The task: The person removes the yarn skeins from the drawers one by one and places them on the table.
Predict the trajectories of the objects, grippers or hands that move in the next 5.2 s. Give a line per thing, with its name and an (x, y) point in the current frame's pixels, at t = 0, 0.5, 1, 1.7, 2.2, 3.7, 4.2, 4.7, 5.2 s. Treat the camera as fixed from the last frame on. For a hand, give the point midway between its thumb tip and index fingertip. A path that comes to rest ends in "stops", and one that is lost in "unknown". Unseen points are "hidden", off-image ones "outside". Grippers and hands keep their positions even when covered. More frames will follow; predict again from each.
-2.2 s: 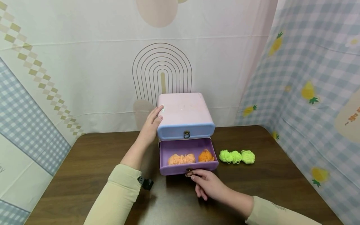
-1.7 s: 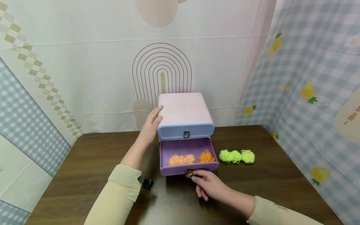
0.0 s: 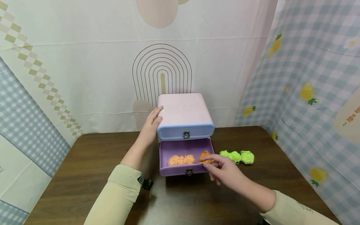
peach yarn skein: (182, 161) (182, 161) (182, 161) (181, 161) (181, 161) (194, 150) (218, 149) (232, 160) (234, 169)
right hand: (202, 163) (199, 158) (192, 155) (189, 159) (189, 161) (203, 152) (225, 152) (240, 163) (242, 173)

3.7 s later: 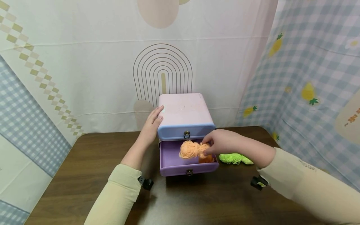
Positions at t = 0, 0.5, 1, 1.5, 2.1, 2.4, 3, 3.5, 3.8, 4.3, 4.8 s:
peach yarn skein: (194, 150) (218, 149) (233, 161) (234, 169) stops
right hand: (203, 152) (226, 152) (240, 164) (242, 173) (241, 167) (242, 167) (243, 157) (235, 151) (227, 150) (210, 154) (208, 157)

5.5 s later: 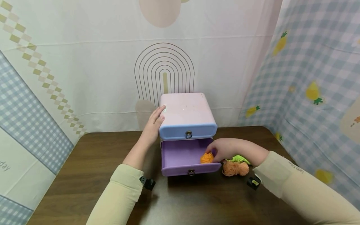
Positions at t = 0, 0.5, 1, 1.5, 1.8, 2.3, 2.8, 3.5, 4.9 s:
orange yarn ball: (208, 158) (208, 158) (209, 155) (211, 152) (213, 149) (222, 149) (237, 156) (258, 168) (257, 169)
right hand: (209, 160) (210, 159) (211, 156) (214, 152) (216, 149) (225, 149) (239, 154) (259, 166) (262, 165)

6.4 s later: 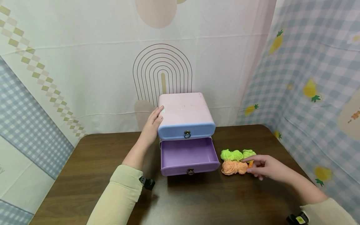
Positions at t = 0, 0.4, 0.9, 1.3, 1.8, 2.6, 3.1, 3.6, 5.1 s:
purple drawer with ring pull: (190, 162) (190, 162) (190, 162) (190, 162) (190, 162) (190, 162) (189, 162) (189, 163) (187, 154)
right hand: (246, 165) (234, 171) (219, 177) (209, 179) (201, 179) (195, 179) (192, 178) (191, 178) (188, 166)

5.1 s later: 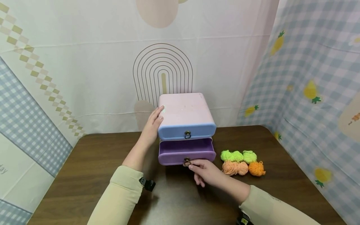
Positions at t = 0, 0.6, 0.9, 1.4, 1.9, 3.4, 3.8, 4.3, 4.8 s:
purple drawer with ring pull: (187, 154) (187, 146) stops
right hand: (188, 167) (188, 155) (188, 151) (187, 153) (190, 158) (186, 161) (186, 160) (186, 160) (187, 164)

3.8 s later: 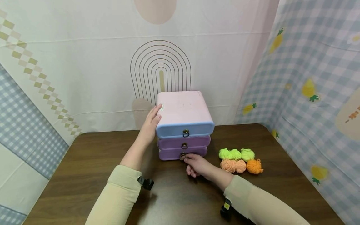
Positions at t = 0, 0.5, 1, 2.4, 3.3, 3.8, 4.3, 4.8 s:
purple drawer with ring pull: (183, 154) (183, 154) (183, 156) (186, 166) (187, 172) stops
right hand: (184, 159) (184, 159) (185, 162) (188, 177) (190, 187) (190, 189) (191, 191) (194, 191)

